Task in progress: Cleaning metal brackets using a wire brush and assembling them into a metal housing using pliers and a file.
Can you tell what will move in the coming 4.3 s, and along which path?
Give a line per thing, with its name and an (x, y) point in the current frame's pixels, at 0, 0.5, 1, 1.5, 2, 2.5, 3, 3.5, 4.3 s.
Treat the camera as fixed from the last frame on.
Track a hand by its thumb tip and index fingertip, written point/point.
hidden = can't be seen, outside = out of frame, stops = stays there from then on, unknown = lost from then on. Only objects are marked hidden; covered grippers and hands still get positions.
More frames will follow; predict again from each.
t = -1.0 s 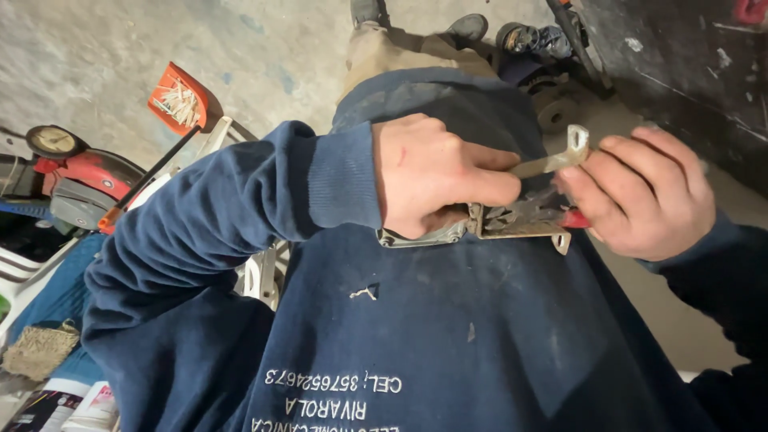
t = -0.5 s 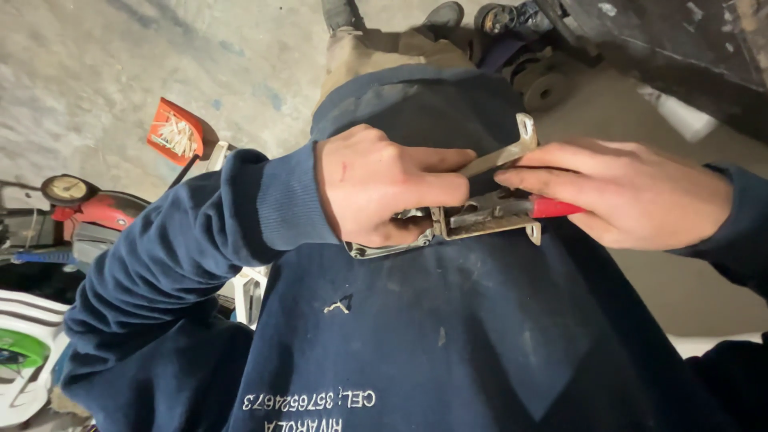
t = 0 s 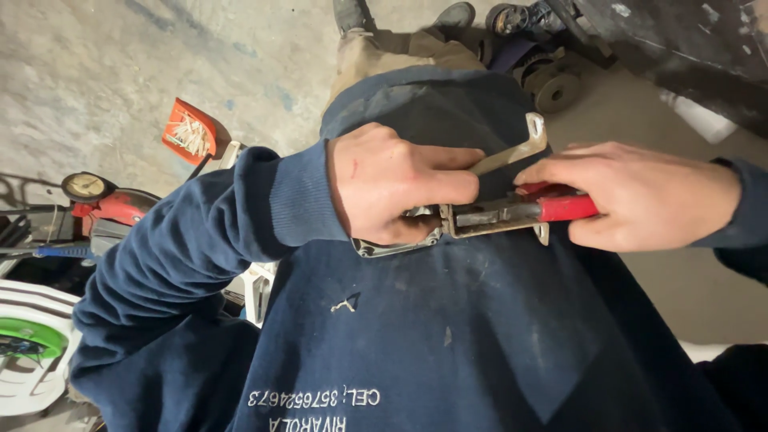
metal housing with two brackets: (446, 218) (446, 218) (445, 216) (442, 221) (473, 210) (462, 212) (472, 217) (468, 214) (459, 217)
red-handled pliers: (538, 208) (559, 171) (533, 175) (590, 192) (549, 223) (534, 215) (537, 226) (536, 212) (536, 201)
left hand: (423, 223)/(459, 192) (420, 222)/(455, 194) (417, 225)/(449, 201) (417, 225)/(449, 202) (441, 232)/(465, 225) (425, 233)/(461, 222) (440, 235)/(473, 230) (437, 231)/(466, 223) (428, 235)/(458, 217)
right hand: (570, 231)/(524, 185) (560, 153)/(583, 122) (553, 210)/(517, 159) (616, 226)/(579, 172) (629, 240)/(565, 198) (583, 219)/(572, 178) (597, 250)/(524, 199) (579, 191)/(561, 155) (559, 197)/(555, 150)

